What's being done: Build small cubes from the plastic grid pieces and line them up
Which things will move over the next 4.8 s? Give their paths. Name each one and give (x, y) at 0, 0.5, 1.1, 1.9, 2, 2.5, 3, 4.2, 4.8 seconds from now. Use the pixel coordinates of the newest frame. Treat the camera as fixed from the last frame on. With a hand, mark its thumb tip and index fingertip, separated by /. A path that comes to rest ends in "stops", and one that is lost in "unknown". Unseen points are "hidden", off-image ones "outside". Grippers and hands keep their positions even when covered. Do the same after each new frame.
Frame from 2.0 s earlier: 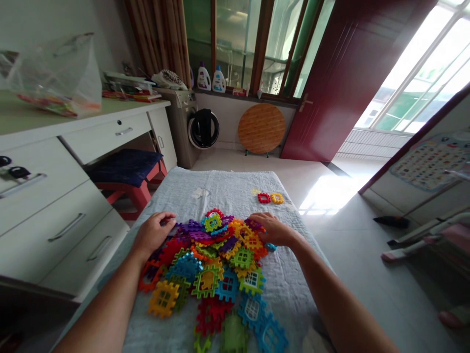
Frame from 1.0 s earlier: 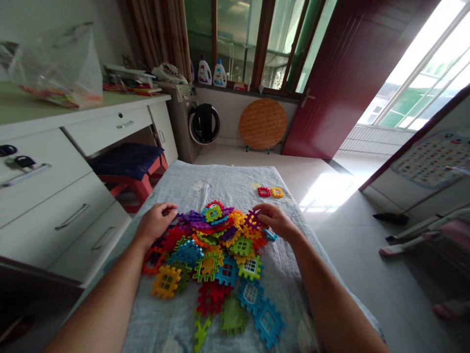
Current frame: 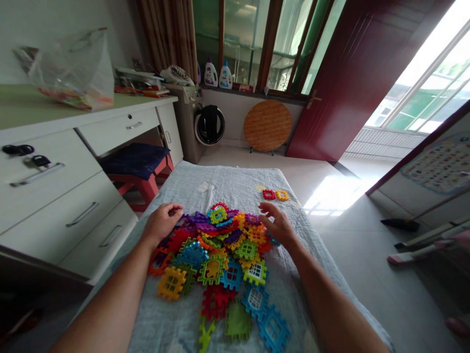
purple grid piece: (253, 220) (254, 217) (255, 215) (254, 217) (254, 217) (254, 202) (252, 205) (251, 192) (252, 194)
right hand: (260, 217)/(259, 206) (242, 215)/(232, 215) (262, 208)/(260, 207) (252, 224)/(251, 215) (252, 225)/(251, 216) (254, 211)/(254, 197) (251, 210)/(252, 201) (252, 200)/(251, 192) (266, 205)/(262, 195)

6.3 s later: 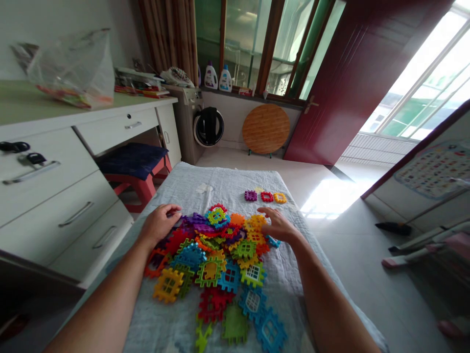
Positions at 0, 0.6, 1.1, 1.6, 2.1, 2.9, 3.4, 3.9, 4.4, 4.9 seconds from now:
yellow grid piece: (257, 222) (258, 218) (261, 217) (256, 219) (266, 213) (267, 216) (265, 216) (281, 195) stops
right hand: (265, 227)/(257, 212) (266, 212)/(270, 207) (262, 222)/(258, 207) (256, 225)/(253, 209) (265, 219)/(265, 203) (265, 222)/(264, 206) (265, 224)/(266, 214) (282, 203)/(280, 191) (282, 205)/(276, 189) (283, 206)/(278, 195)

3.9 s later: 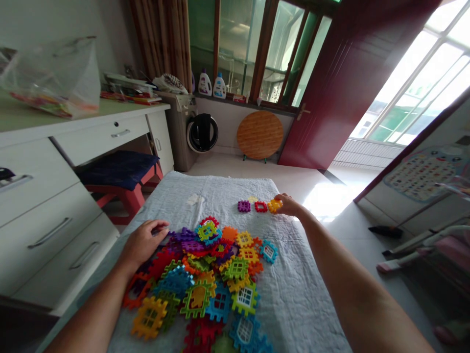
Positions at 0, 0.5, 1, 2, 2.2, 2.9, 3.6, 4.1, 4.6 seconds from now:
yellow grid piece: (245, 239) (245, 239) (245, 239) (253, 237) (251, 251) (270, 231) (270, 231) (267, 217) (259, 206)
right hand: (276, 213)/(274, 201) (276, 215)/(271, 199) (277, 216)/(272, 204) (253, 246)/(246, 231) (255, 262)/(244, 245) (270, 237)/(269, 221) (267, 237)/(268, 221) (267, 228)/(267, 215) (260, 213)/(258, 202)

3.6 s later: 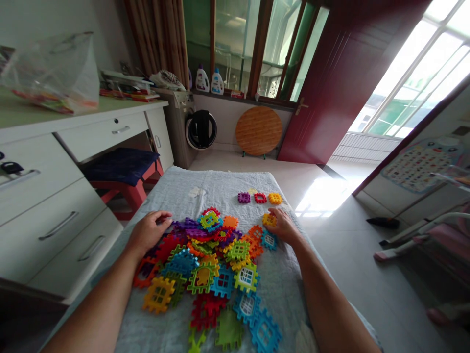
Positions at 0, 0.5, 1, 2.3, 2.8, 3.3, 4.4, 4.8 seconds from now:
yellow grid piece: (269, 220) (266, 207) (259, 197) hidden (275, 198) stops
right hand: (266, 226)/(267, 211) (266, 217)/(266, 206) (260, 204)/(257, 193) unknown

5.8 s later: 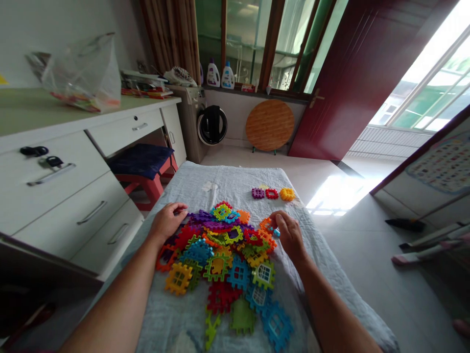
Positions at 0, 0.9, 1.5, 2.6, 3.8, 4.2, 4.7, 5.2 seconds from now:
light blue window piece: (276, 232) (276, 220) (273, 223) (273, 223) (273, 223) (273, 214) (260, 199) (281, 239)
light blue window piece: (258, 295) (258, 295) (258, 295) (258, 295) (258, 295) (258, 295) (258, 295) (282, 242)
green piece with white window: (264, 274) (264, 274) (264, 274) (242, 253) stops
right hand: (278, 216)/(270, 221) (270, 224)/(271, 212) (277, 257)/(280, 242) (261, 251)/(252, 239) (278, 229)/(279, 222) (270, 222)/(271, 207) (263, 209)/(256, 195) (276, 251)/(274, 230)

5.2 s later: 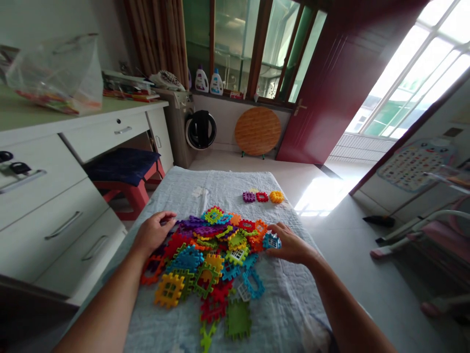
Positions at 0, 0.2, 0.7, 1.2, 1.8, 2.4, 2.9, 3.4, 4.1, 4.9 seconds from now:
light blue window piece: (272, 240) (271, 242) (271, 226) (231, 199) stops
light blue window piece: (273, 243) (272, 243) (271, 227) (231, 200) stops
orange grid piece: hidden hidden (257, 246) (257, 246) (257, 246) (257, 246) (257, 246) (258, 243) (270, 229) (259, 244)
right hand: (268, 253)/(265, 232) (266, 249)/(270, 238) (269, 234)/(268, 223) (233, 206)/(230, 193) (233, 207)/(231, 197) (235, 197)/(233, 188) (236, 202)/(232, 186) (265, 239)/(255, 223) (271, 221)/(272, 212) (259, 248)/(257, 235)

